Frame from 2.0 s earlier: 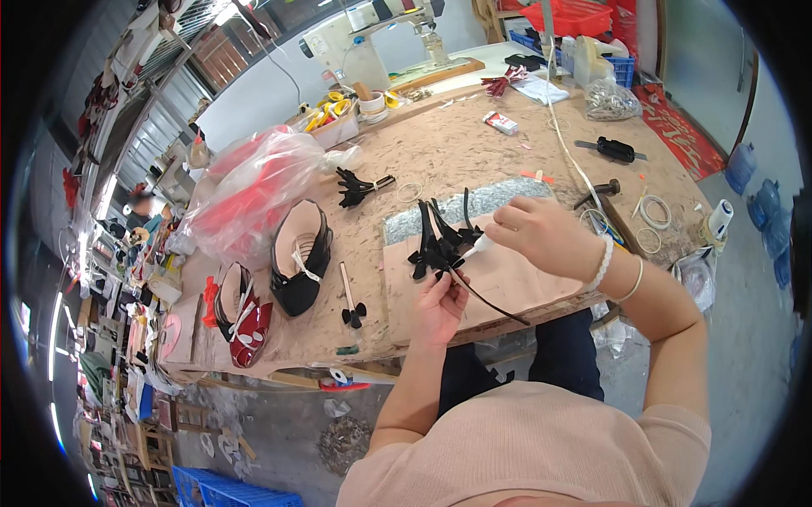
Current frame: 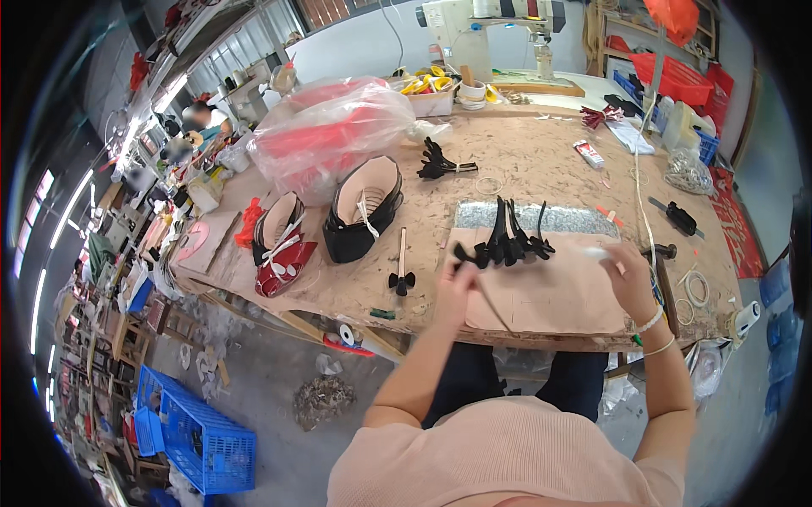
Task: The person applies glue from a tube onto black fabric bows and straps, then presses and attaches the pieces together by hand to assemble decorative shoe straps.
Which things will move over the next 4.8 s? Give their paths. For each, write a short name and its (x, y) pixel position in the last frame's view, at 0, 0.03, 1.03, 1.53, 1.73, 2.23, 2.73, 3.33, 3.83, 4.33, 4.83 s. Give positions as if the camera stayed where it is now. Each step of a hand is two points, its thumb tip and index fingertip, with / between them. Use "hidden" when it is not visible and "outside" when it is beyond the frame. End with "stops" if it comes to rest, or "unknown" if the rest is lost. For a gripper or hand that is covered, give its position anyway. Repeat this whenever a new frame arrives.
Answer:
black bow strap: (469, 264) (457, 256) (441, 248) (434, 244) stops
black bow strap: hidden hidden (464, 228) (529, 268) (538, 273) (544, 278) (546, 283) (543, 293) (544, 298) (540, 305) (538, 296)
left hand: (478, 266)/(481, 263) (460, 257)/(462, 254) (475, 238)/(463, 199) (524, 282)/(523, 273) (528, 281)/(529, 277) (536, 285)/(537, 272) (536, 286)/(537, 286) (529, 295)/(529, 278) (537, 305)/(537, 300) (528, 313)/(532, 311) (524, 292)/(532, 283)
right hand: (601, 267)/(599, 258) (606, 263)/(606, 254) (593, 269)/(608, 248) (554, 272)/(550, 278) (561, 271)/(557, 279) (545, 289)/(545, 282) (554, 285)/(551, 285) (557, 280)/(550, 290) (544, 292)/(539, 297) (542, 297)/(538, 305) (609, 257)/(611, 259)

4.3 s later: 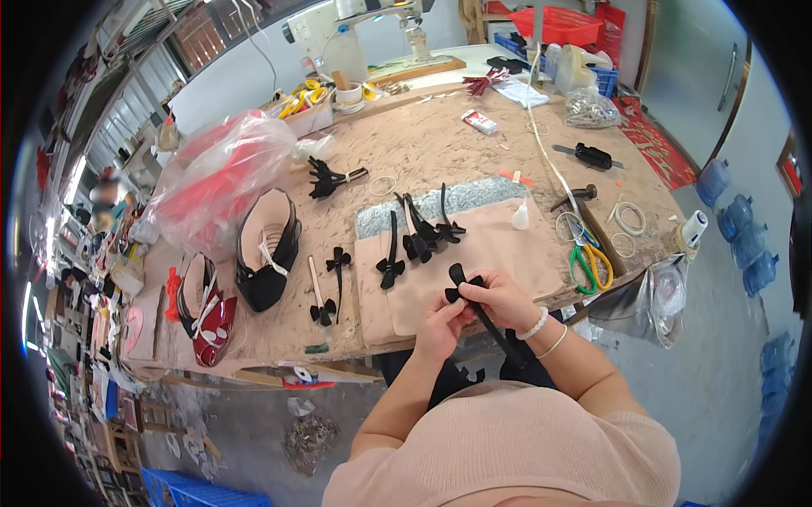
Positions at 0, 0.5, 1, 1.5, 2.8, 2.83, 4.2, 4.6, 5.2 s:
small white glue bottle: (521, 218) (521, 218) (518, 225) (488, 262) (474, 266) (474, 266) (477, 271) (477, 269) (465, 261)
black bow strap: (467, 292) (467, 283) (471, 318) (426, 276) (431, 286) stops
left hand: (458, 303)/(460, 300) (447, 283)/(452, 272) (458, 311)/(462, 294) (430, 286)/(426, 271) (434, 293)/(430, 279) (434, 293)/(430, 279) (430, 296)/(434, 284) stops
right hand: (465, 284)/(465, 292) (526, 221)/(530, 222) (520, 238)/(520, 225) (510, 264)/(503, 252) (506, 272)/(490, 258) (505, 274)/(489, 258) (509, 269)/(493, 259) (510, 269)/(493, 259) (495, 255)/(481, 248)

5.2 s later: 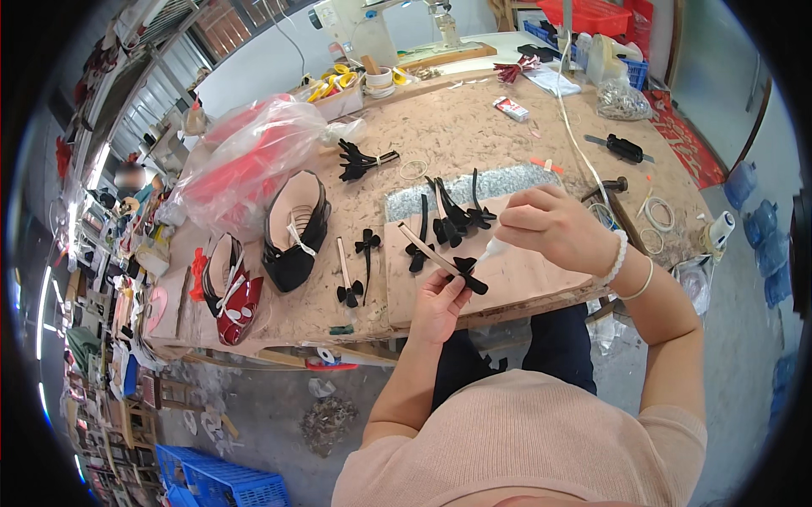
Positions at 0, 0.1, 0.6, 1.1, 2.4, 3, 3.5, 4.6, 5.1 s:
small white glue bottle: (495, 246) (491, 245) (485, 246) (491, 252) (557, 214) stops
black bow strap: (459, 273) (457, 274) (451, 277) (450, 280) (342, 281) stops
black bow strap: (420, 250) (420, 250) (420, 250) (420, 250) (420, 250) (420, 250) (452, 251) (489, 274) (488, 286)
left hand: (457, 278)/(459, 271) (457, 277)/(458, 270) (457, 279)/(458, 270) (464, 280)/(463, 268) (375, 243)/(368, 232) (392, 265)/(407, 252) (439, 258)/(444, 246) (483, 290)/(481, 284) (480, 287)/(479, 282)
right hand: (525, 242)/(511, 234) (522, 238)/(508, 233) (515, 236)/(504, 234) (524, 240)/(511, 237) (549, 232)/(561, 200) (541, 246)/(556, 221) (477, 256)/(470, 250) (516, 249)/(499, 258) (502, 276)/(497, 278)

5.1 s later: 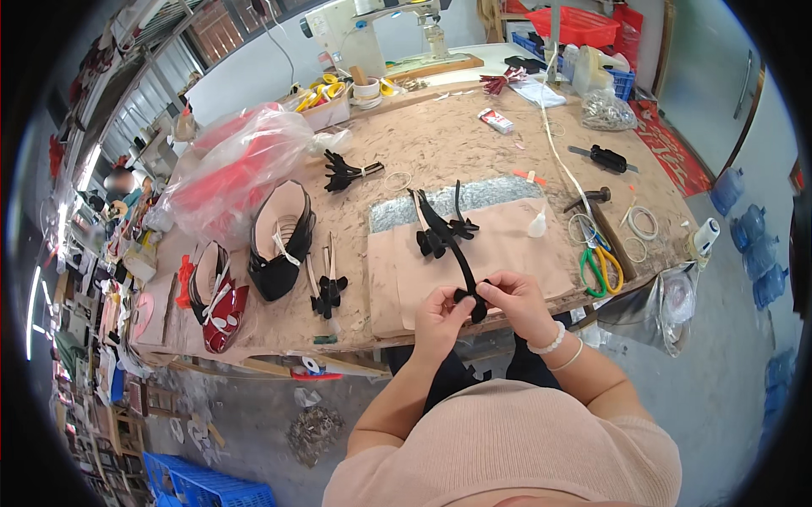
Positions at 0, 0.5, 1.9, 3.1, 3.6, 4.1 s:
small white glue bottle: (538, 224) (538, 224) (484, 266) (422, 219) (422, 221) (428, 224)
black bow strap: (471, 295) (470, 292) (428, 265) (429, 252) (427, 255) (432, 259)
left hand: (463, 297)/(462, 292) (457, 297)/(459, 285) (421, 276)/(425, 274) (425, 262)/(429, 242) (424, 264)/(427, 246) (431, 269)/(425, 252)
right hand: (485, 285)/(480, 288) (481, 283)/(476, 287) (509, 276)/(501, 260) (450, 200)/(442, 195) (453, 201)/(442, 196) (460, 207)/(446, 203)

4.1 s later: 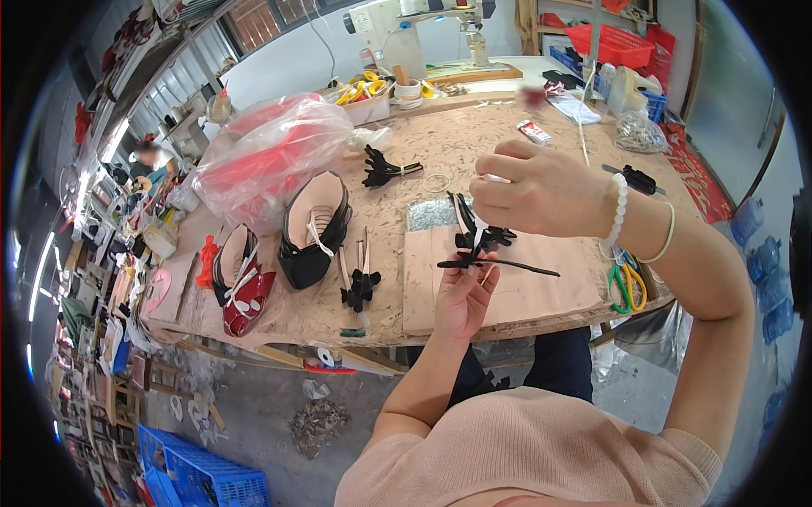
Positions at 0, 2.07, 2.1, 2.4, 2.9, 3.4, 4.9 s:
small white glue bottle: (481, 226) (572, 237) (571, 235) (574, 236) (574, 236) (574, 236) (536, 275)
black bow strap: (473, 261) (363, 286) stops
black bow strap: hidden hidden hidden (434, 216) (490, 270) (502, 275) (474, 285)
left hand: (471, 271)/(467, 254) (449, 250)/(457, 238) (454, 246)/(463, 234) (450, 229)/(444, 202) (477, 268)/(481, 264) (492, 277)/(493, 274) (473, 288)/(470, 275)
right hand: (510, 213)/(499, 207) (567, 254)/(580, 228) (569, 255)/(584, 229) (555, 258)/(563, 240) (505, 264)/(502, 267) (515, 270)/(509, 270) (552, 281)/(547, 267)

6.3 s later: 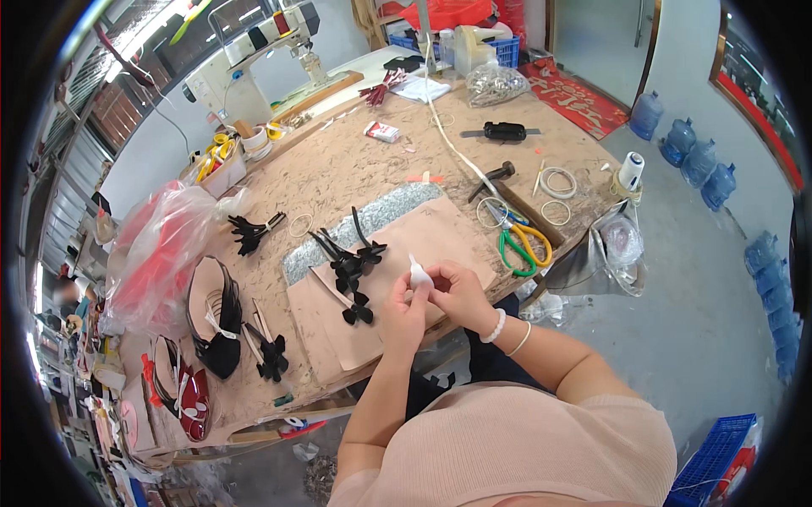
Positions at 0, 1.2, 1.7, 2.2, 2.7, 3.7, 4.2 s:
small white glue bottle: (419, 275) (545, 271) (569, 289) (586, 310) (454, 280) (412, 304) (414, 302)
black bow strap: (354, 308) (354, 308) (354, 308) (354, 308) (354, 308) (362, 314) (370, 315)
green and yellow handled scissors: (519, 242) (604, 282) (621, 311) (624, 302) (558, 196) stops
left hand: (422, 283)/(409, 272) (543, 277)/(542, 275) (567, 299)/(567, 291) (579, 323)/(582, 311) (456, 291)/(447, 279) (362, 321)/(359, 314) (372, 323)/(364, 317)
right hand: (426, 285)/(425, 276) (601, 314)/(593, 270) (612, 347)/(615, 304) (616, 321)/(631, 294) (477, 279)/(468, 269) (429, 309)/(421, 297) (435, 304)/(426, 291)

